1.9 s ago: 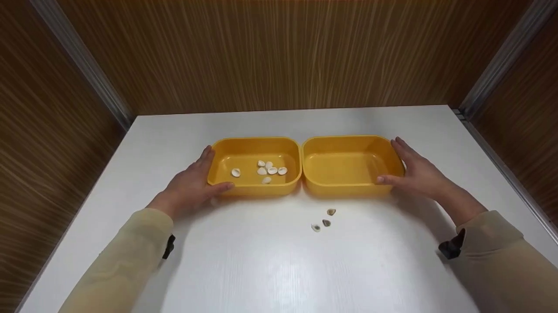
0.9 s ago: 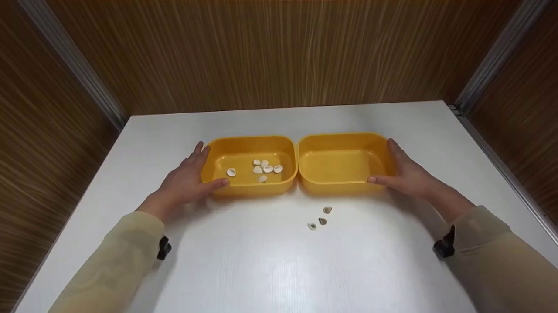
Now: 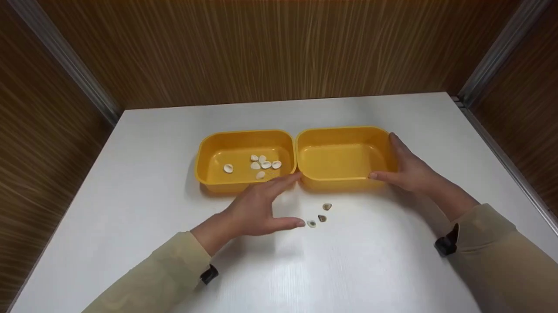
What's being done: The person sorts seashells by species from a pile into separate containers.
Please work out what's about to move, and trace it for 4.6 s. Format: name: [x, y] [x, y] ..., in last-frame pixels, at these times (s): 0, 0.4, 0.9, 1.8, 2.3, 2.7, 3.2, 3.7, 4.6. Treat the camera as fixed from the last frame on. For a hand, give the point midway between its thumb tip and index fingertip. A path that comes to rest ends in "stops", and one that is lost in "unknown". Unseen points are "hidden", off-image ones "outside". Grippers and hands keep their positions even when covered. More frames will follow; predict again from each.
pale seashell with dark spot: [311, 223] [311, 223] [311, 223] [311, 223] [312, 223] [312, 223] [312, 225] [322, 199] [324, 139]
left hand: [307, 195] [321, 211] [319, 217] [318, 223] [318, 223] [318, 224] [317, 226] [328, 200] [331, 139]

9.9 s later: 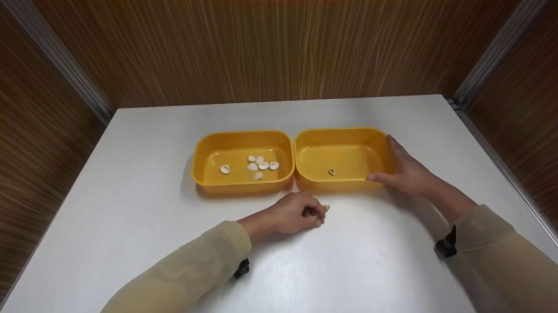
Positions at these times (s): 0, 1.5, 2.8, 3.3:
dark brown seashell: [320, 221] [320, 222] [326, 184] [326, 150]
left hand: [326, 220] [325, 223] [333, 185] [331, 152]

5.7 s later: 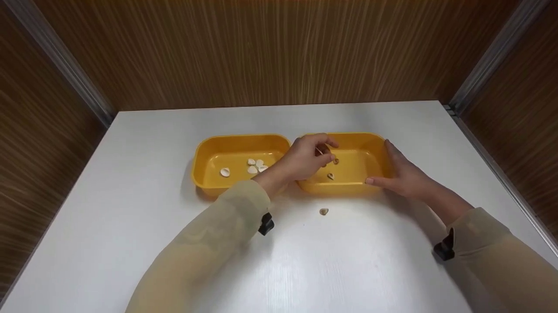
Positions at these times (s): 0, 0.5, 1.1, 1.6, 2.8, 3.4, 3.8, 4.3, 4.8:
left hand: [342, 152] [346, 183] [332, 207] [328, 212] [329, 213] [328, 212] [328, 214] stops

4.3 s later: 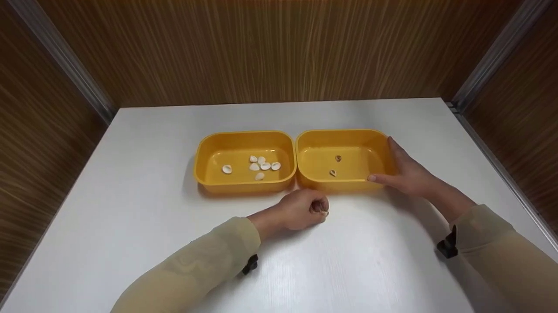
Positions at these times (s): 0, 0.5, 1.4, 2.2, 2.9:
tan seashell: [324, 213] [324, 214] [322, 213] [321, 210] [331, 187]
left hand: [328, 213] [328, 215] [328, 213] [328, 211] [339, 189]

